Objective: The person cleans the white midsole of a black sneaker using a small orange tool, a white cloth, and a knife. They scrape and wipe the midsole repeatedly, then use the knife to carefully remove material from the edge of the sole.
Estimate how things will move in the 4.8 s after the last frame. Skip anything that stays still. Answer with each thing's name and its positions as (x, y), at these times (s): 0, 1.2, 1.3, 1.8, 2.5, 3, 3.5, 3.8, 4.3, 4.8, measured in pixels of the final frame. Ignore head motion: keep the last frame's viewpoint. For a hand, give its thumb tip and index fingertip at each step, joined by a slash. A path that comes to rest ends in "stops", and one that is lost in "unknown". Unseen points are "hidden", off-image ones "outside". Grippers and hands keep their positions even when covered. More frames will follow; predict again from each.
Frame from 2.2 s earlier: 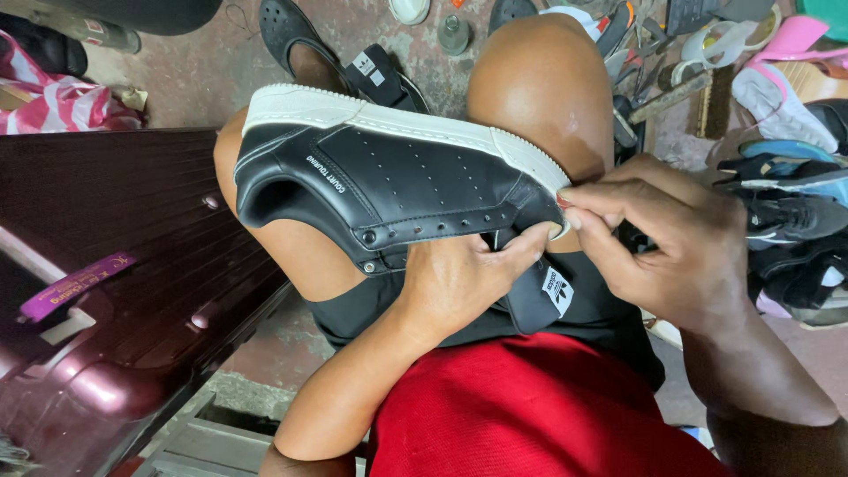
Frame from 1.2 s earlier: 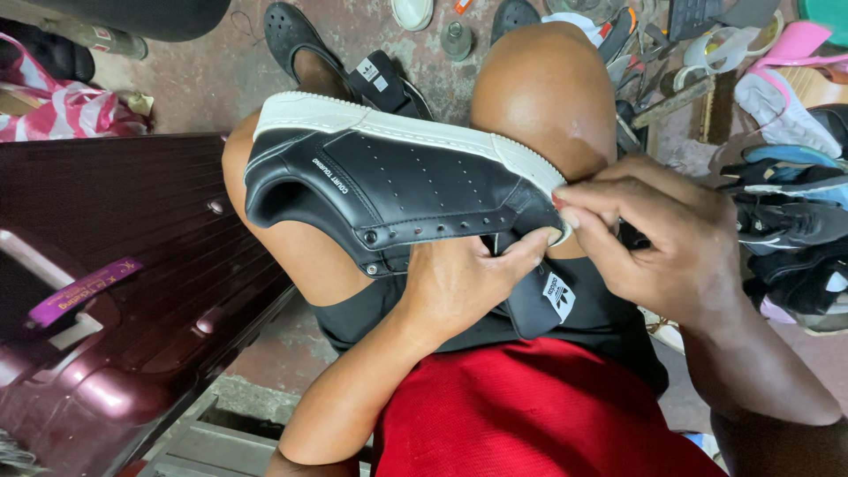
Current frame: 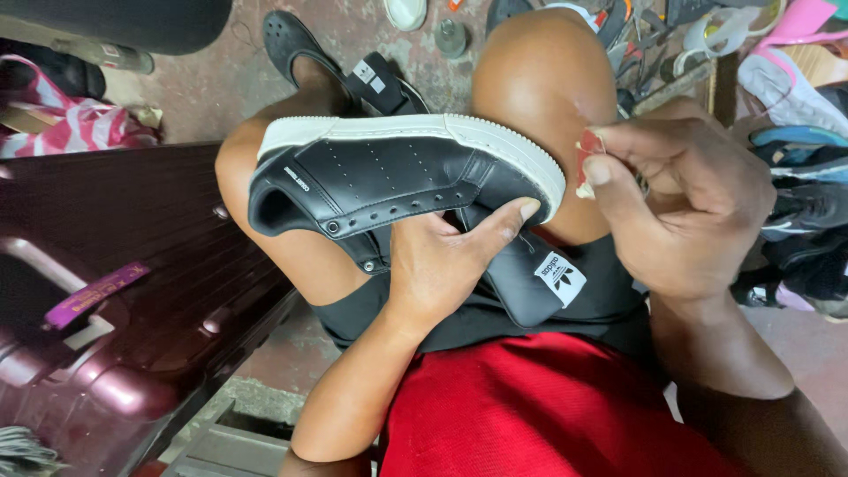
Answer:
black sneaker with white midsole: (404, 179) (409, 161) (407, 160) (407, 166) (405, 173) (405, 176) (403, 188) (403, 170) (418, 130) (440, 134)
small orange-red scraping piece: (588, 152) (565, 180) (552, 185) (545, 159) (545, 167) (554, 169) (606, 108) (596, 140) (629, 106) (509, 112)
left hand: (527, 208)/(519, 185) (510, 170)/(506, 155) (509, 171)/(505, 159) (518, 176)/(514, 161) (521, 182)/(511, 163) (520, 188)/(509, 166) (516, 217)/(503, 183) (477, 171)/(465, 155) (369, 133)/(416, 99) (371, 140)/(422, 98)
right hand: (585, 153)/(592, 146) (571, 190)/(584, 178) (555, 186)/(567, 175) (549, 161)/(558, 152) (556, 172)/(560, 155) (565, 175)/(570, 156) (607, 90)/(616, 87) (609, 134)/(613, 124) (645, 101)/(652, 88) (514, 104)/(530, 95)

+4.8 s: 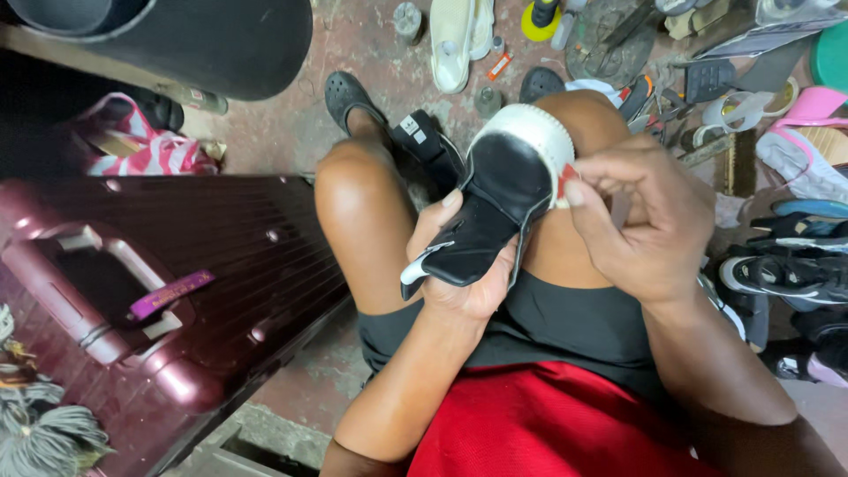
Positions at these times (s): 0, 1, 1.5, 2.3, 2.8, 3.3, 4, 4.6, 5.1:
black sneaker with white midsole: (497, 192) (377, 152) (371, 78) (366, 10) (377, 2) stops
small white cloth: hidden hidden hidden hidden hidden (537, 44) (575, 44) (567, 36) (560, 45)
left hand: (447, 193)/(490, 164) (314, 142)/(362, 103) (312, 62)/(358, 37) outside outside outside (570, 41)/(565, 39) (568, 15)/(576, 16) (563, 35)/(558, 27)
right hand: (570, 177)/(584, 172) (644, 172)/(650, 176) (626, 117)/(633, 117) (597, 67)/(606, 62) outside (586, 2)/(587, 7) (568, 40)/(581, 29) (563, 37)/(564, 33) (562, 39)/(557, 40)

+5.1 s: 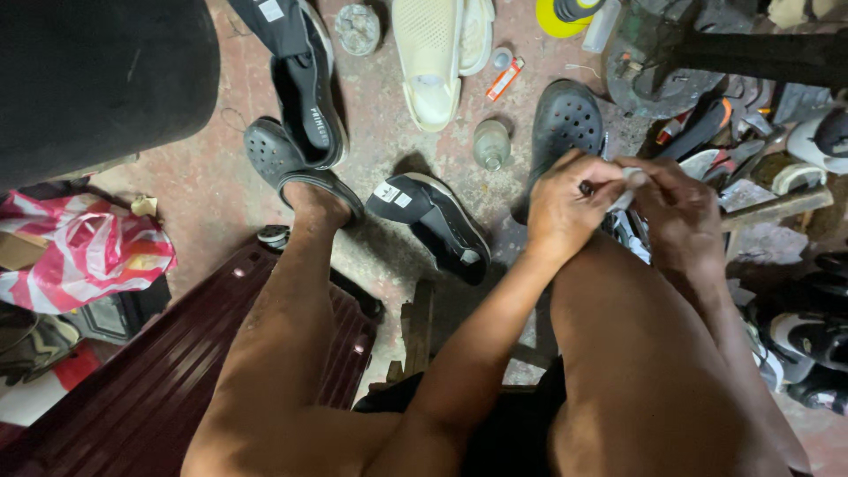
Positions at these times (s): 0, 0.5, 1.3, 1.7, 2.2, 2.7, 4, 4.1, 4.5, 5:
black sneaker with white midsole: (302, 80) (302, 80) (302, 80) (302, 80) (302, 80) (302, 80) (302, 80) (302, 80) (295, 65) (280, 66)
small white cloth: (628, 186) (623, 190) (577, 186) (511, 146) (516, 140) (521, 142) (565, 135) (563, 133) (584, 165) hidden
small clear glass bottle: (492, 143) (492, 143) (492, 143) (501, 148) (514, 163) (514, 167) (499, 155) stops
left hand: (636, 174)/(628, 162) (631, 179)/(630, 163) (512, 165)/(460, 117) (519, 140)/(492, 93) (522, 178)/(502, 136) (522, 190)/(500, 146) (504, 172)/(486, 108) (493, 168)/(480, 106) (230, 52)/(264, 54) (185, 33)/(247, 11)
right hand: (632, 175)/(619, 160) (621, 163)/(618, 155) (570, 172)/(570, 162) (501, 133)/(500, 125) (502, 129)/(503, 124) (505, 132)/(501, 123) (550, 106)/(550, 99) (549, 103)/(550, 96) (576, 138)/(574, 131) (615, 219)/(613, 222)

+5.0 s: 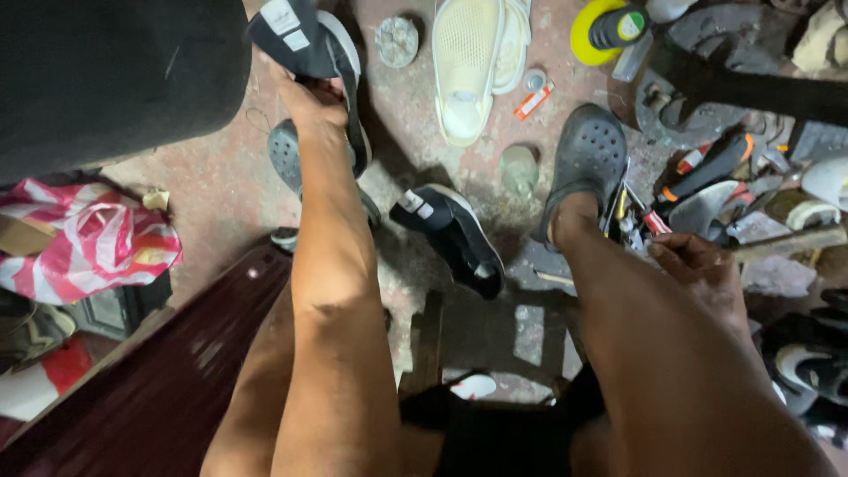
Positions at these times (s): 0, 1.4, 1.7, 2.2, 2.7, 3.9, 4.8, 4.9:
black sneaker with white midsole: (325, 73) outside outside outside outside outside outside outside
left hand: (242, 34)/(301, 17) outside outside outside outside outside outside outside
right hand: (649, 246)/(646, 249) outside outside outside outside outside outside outside

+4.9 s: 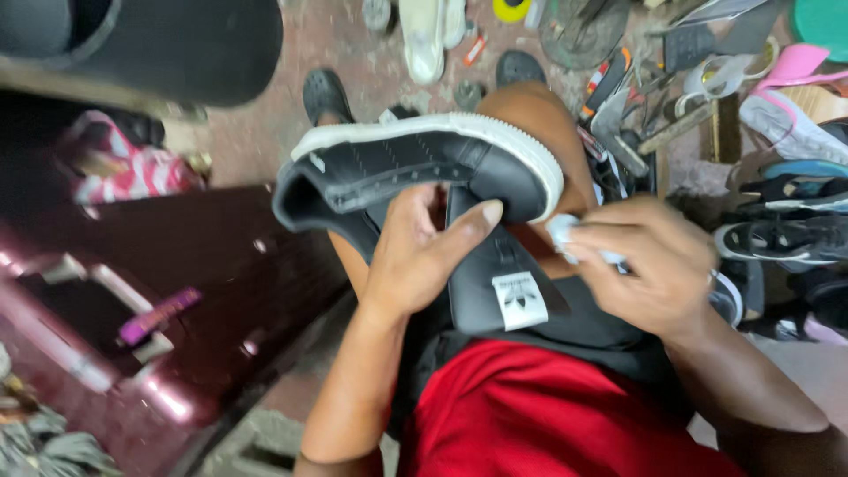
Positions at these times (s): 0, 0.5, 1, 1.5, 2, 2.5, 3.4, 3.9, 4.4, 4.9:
black sneaker with white midsole: (424, 170) (499, 168) (492, 189) (482, 197) (479, 204) (461, 201) (437, 189) (431, 187) (428, 181) (417, 191)
small white cloth: (567, 236) (601, 150) (631, 151) (628, 143) (638, 123) (616, 145) (606, 147) (602, 151) (608, 195) (585, 201)
left hand: (497, 213)/(498, 191) (498, 192)/(510, 149) (554, 244)/(548, 195) (550, 250)/(550, 206) (562, 257)/(551, 202) (547, 203)/(538, 182) (546, 205)/(536, 183) (545, 206)/(539, 194) (539, 198)/(530, 187) (530, 204)/(521, 190)
right hand: (567, 235)/(581, 227) (584, 164)/(608, 162) (614, 130)/(633, 121) (598, 128)/(616, 116) (614, 124)/(629, 109) (575, 149)/(589, 137) (575, 189)/(578, 165) (575, 190)/(577, 167) (576, 196)/(584, 178) (549, 195)/(562, 176)

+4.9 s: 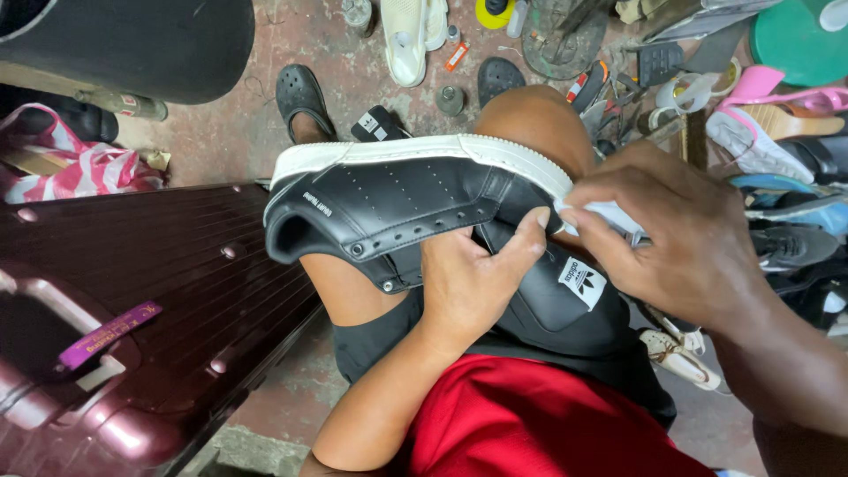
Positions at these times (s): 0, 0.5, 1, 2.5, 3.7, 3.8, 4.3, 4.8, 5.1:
black sneaker with white midsole: (417, 201) (411, 206) (419, 191) (486, 179) (469, 200) (471, 205) (468, 225) (380, 196) (201, 135)
small white cloth: (599, 217) (574, 203) (585, 216) (591, 229) (573, 237) (601, 251) (623, 185) (641, 187) (628, 239)
left hand: (539, 218)/(529, 203) (538, 225)/(527, 205) (532, 217)/(527, 202) (514, 191)/(532, 174) (521, 235)/(525, 200) (524, 246)/(525, 207) (546, 263)/(540, 223) (401, 234)/(384, 230) (197, 148)/(179, 151)
right hand: (560, 209)/(576, 190) (533, 196)/(547, 176) (557, 211)/(568, 199) (570, 230)/(593, 221) (576, 259)/(583, 250) (609, 246)/(624, 241) (601, 162)/(624, 158) (630, 179)/(632, 172) (618, 229)/(614, 224)

